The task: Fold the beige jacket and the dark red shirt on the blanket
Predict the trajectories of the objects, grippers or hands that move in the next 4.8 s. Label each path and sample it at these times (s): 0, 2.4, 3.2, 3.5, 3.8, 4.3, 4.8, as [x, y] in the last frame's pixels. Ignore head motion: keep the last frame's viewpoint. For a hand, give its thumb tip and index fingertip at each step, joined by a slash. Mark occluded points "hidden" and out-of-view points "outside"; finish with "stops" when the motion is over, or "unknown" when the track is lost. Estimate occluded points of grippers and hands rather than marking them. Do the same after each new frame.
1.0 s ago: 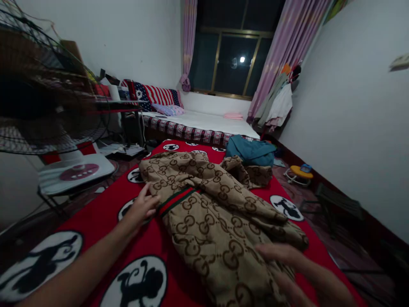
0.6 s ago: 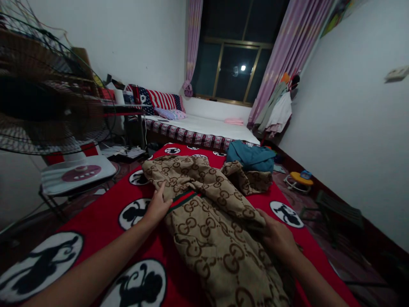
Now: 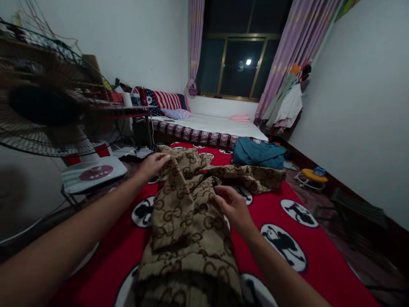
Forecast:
beige patterned jacket: [190, 205] [201, 194] [207, 201] [206, 196] [217, 200] [218, 203] [217, 207]
left hand: [169, 158]/[168, 158] [184, 155]/[179, 145] [197, 194]/[198, 187] [184, 184]/[188, 179] [186, 185]/[189, 182] [190, 191]/[193, 190] [188, 198]/[191, 197]
right hand: [214, 199]/[213, 192] [238, 169]/[234, 160] [215, 211]/[209, 205] [199, 220]/[200, 218] [278, 228]/[277, 220] [277, 229]/[276, 218] [280, 231]/[278, 216]

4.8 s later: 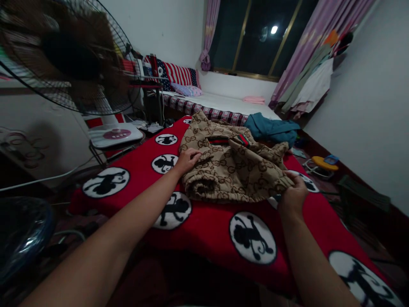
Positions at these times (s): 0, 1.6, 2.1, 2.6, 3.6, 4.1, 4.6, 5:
beige patterned jacket: [227, 164] [220, 151] [208, 164] [212, 164] [212, 167] [218, 170] [219, 176] [214, 171]
right hand: [282, 184]/[282, 173] [259, 173]/[251, 159] [277, 196]/[276, 204] [271, 160]/[268, 158] [276, 176]/[268, 171] [242, 153]/[239, 147] [243, 147]/[252, 141] [240, 149]/[242, 146]

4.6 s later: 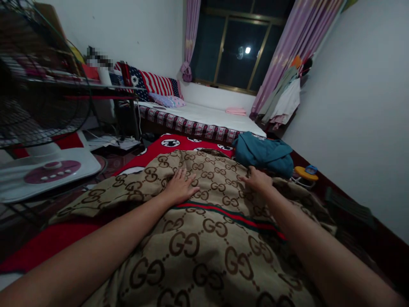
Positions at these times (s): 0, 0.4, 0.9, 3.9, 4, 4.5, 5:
beige patterned jacket: [211, 223] [203, 217] [208, 207] [212, 245] [204, 236] [202, 244] [224, 229]
left hand: [199, 189]/[195, 175] [192, 169]/[188, 151] [192, 142]/[190, 139] [216, 261]/[228, 239] [174, 216]/[182, 189] [124, 227]/[142, 191] [207, 247]/[219, 242]
right hand: [237, 178]/[247, 168] [234, 181]/[235, 176] [241, 166]/[239, 162] [205, 213]/[198, 207] [207, 210]/[200, 204] [236, 168]/[227, 166] [255, 190]/[250, 187]

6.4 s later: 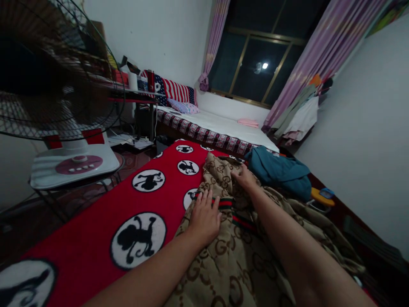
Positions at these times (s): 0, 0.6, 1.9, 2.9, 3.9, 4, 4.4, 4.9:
beige patterned jacket: [236, 226] [235, 227] [242, 269] [259, 304] [243, 257] [242, 248] [238, 235] [233, 223]
left hand: [222, 214]/[219, 197] [223, 214]/[219, 198] [221, 229]/[219, 209] outside/[187, 278] [249, 234]/[242, 233] [232, 201]/[232, 189] [231, 218]/[224, 198] [232, 218]/[223, 198]
right hand: [233, 172]/[238, 167] [221, 163]/[227, 154] outside/[215, 265] outside [236, 221]/[233, 219] [248, 212]/[242, 205] [243, 184]/[241, 182] [218, 167]/[215, 162]

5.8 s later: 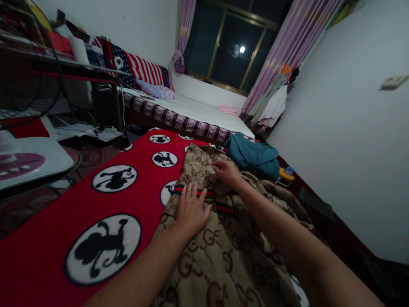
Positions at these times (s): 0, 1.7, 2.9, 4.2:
beige patterned jacket: [220, 222] [226, 245] [225, 220] [222, 221]
left hand: [210, 205]/[205, 189] [199, 188]/[201, 182] [211, 152]/[207, 153] [213, 175]/[212, 177]
right hand: [213, 167]/[211, 165] [313, 158]/[298, 156] [167, 294]/[164, 269] [221, 215]/[216, 207]

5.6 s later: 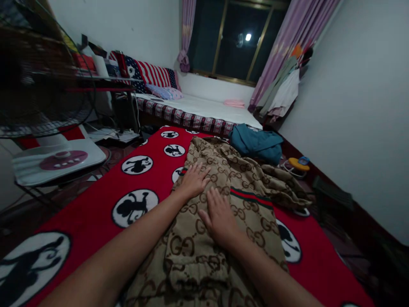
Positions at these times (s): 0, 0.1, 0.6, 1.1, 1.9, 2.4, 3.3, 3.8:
beige patterned jacket: [220, 205] [220, 205] [221, 203] [220, 208] [213, 211] [208, 209] [202, 191] [205, 187]
left hand: [209, 178]/[210, 168] [207, 178]/[209, 168] [207, 179]/[209, 168] [209, 180]/[213, 175] [201, 178]/[211, 163] [194, 137]/[199, 134] [229, 155]/[229, 140] [227, 177]/[229, 176]
right hand: [203, 205]/[209, 185] [206, 214]/[206, 199] [283, 184]/[291, 180] [322, 146]/[323, 142] [266, 252]/[269, 226] [256, 236]/[248, 206] [194, 245]/[191, 211] [222, 206]/[215, 202]

